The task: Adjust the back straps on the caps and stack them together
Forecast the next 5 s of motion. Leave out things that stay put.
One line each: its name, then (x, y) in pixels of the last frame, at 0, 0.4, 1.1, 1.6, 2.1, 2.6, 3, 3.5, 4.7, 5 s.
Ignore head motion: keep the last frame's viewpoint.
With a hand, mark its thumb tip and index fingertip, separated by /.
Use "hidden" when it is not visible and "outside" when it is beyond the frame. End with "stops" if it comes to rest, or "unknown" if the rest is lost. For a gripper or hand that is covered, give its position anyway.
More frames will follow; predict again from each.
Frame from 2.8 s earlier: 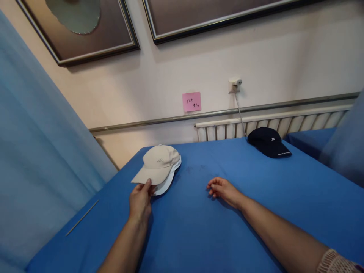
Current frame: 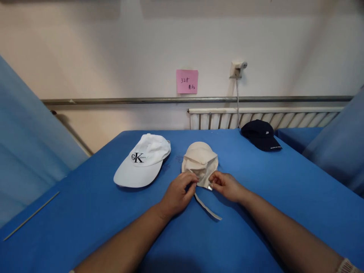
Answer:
left hand: (196, 184)/(201, 183) (196, 187)/(202, 186) (200, 195)/(204, 193) (210, 214)/(209, 216) (202, 191)/(204, 191) (198, 186)/(200, 187) (197, 181)/(200, 179) (200, 184)/(203, 184) (200, 187)/(201, 189) (201, 187)/(201, 189)
right hand: (210, 185)/(210, 184) (217, 192)/(206, 189) (213, 182)/(208, 178) (214, 183)/(210, 178) (215, 181)/(209, 176) (213, 183)/(208, 178) (211, 185)/(205, 180) (210, 186)/(204, 180) (208, 190)/(203, 184) (207, 190)/(201, 185)

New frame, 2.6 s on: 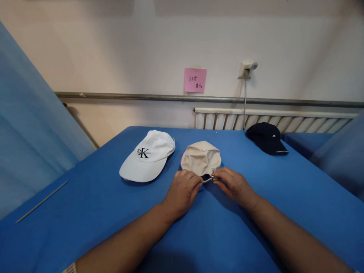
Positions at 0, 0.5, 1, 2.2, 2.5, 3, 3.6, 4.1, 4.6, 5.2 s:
left hand: (202, 184)/(204, 185) (201, 180)/(204, 178) (204, 182)/(207, 183) (203, 186)/(204, 187) (204, 186)/(204, 187) (204, 185)/(206, 183) (207, 189)/(209, 180) (206, 186)/(207, 180) stops
right hand: (216, 182)/(212, 177) (215, 184)/(209, 179) (213, 185)/(208, 179) (212, 189)/(207, 183) (210, 189)/(205, 183) (210, 188)/(205, 182) (209, 184)/(206, 180) (212, 177)/(211, 177) (211, 176)/(211, 181) (214, 174)/(216, 180)

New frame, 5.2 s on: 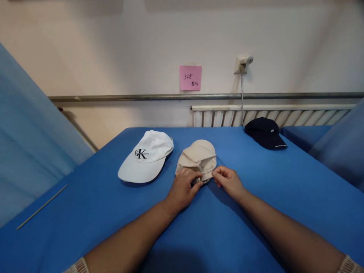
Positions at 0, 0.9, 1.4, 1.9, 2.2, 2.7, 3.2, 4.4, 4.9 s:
left hand: (202, 183)/(203, 177) (199, 181)/(202, 175) (202, 183)/(201, 179) (202, 184)/(202, 181) (202, 181)/(204, 174) (206, 180)/(203, 181) (205, 178)/(202, 180) (204, 184)/(201, 181) (205, 186)/(200, 183)
right hand: (212, 172)/(215, 178) (205, 181)/(204, 181) (206, 182)/(205, 177) (203, 181)/(205, 181) (202, 182)/(205, 179) (199, 186)/(203, 185) (199, 185)/(204, 186) (204, 180)/(205, 188) (204, 179)/(206, 188)

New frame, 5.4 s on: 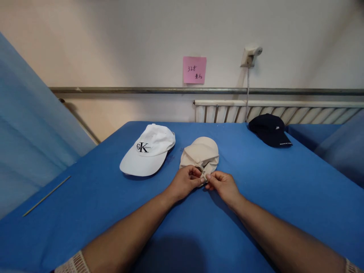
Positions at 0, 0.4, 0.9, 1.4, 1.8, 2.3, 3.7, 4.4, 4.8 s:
beige baseball cap: (200, 154) (200, 154) (198, 155) (195, 155) (194, 156) (196, 156) (195, 158) stops
left hand: (207, 181)/(201, 178) (206, 179)/(200, 177) (204, 181)/(202, 174) (199, 175)/(202, 170) (195, 170)/(197, 170) (197, 171)/(198, 171) (201, 179)/(202, 177) stops
right hand: (206, 174)/(207, 183) (207, 173)/(207, 181) (205, 178)/(202, 177) (207, 176)/(209, 165) (208, 173)/(206, 175) stops

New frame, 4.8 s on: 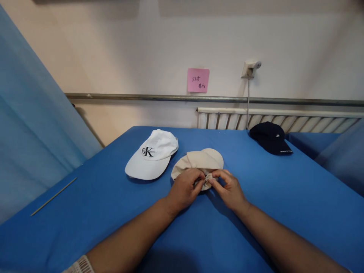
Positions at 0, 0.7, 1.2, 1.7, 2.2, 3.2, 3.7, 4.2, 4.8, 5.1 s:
left hand: (204, 181)/(205, 183) (205, 183)/(207, 186) (202, 182)/(205, 180) (207, 188)/(207, 188) (206, 184)/(202, 183) (203, 177)/(197, 178) (201, 185)/(205, 180) (202, 185)/(205, 183) (204, 182)/(204, 182) (204, 183)/(205, 183)
right hand: (211, 180)/(210, 177) (209, 184)/(212, 187) (210, 184)/(213, 189) (212, 187)/(210, 187) (211, 185)/(209, 186) stops

